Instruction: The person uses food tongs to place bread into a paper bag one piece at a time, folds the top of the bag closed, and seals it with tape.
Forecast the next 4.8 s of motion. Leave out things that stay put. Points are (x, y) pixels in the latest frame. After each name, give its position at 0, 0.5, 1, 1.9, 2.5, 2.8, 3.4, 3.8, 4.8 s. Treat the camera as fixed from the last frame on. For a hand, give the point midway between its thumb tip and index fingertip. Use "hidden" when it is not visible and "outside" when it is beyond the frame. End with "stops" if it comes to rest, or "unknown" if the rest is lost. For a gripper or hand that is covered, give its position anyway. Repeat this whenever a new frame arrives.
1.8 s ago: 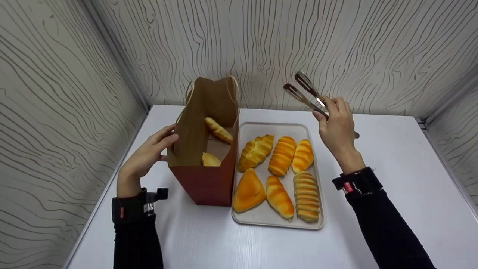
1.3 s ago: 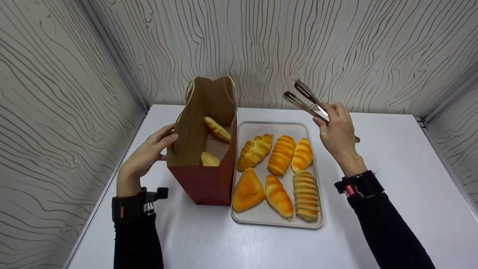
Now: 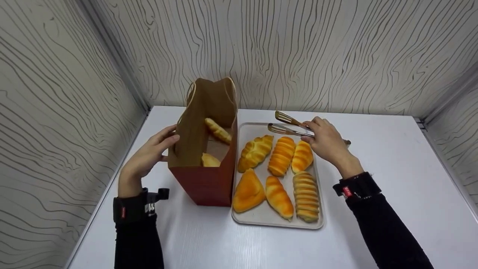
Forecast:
metal food tongs: (306, 131) (304, 133) (301, 137) (283, 142) (281, 146) (281, 146) (281, 149) (282, 149) (295, 134)
braided yellow bread: (255, 152) (255, 152) (255, 152) (255, 152) (253, 150) (253, 151) (252, 150) (253, 150) (263, 123)
right hand: (307, 138) (305, 141) (302, 145) (289, 150) (284, 153) (283, 153) (283, 156) (285, 155) (299, 142)

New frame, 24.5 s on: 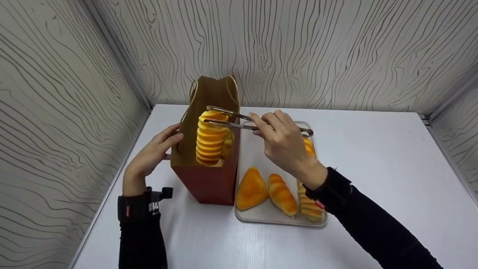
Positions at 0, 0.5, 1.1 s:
metal food tongs: (256, 123) (256, 124) (275, 107)
ridged orange bread roll: (212, 137) (212, 138) (227, 142)
right hand: (256, 128) (257, 128) (280, 112)

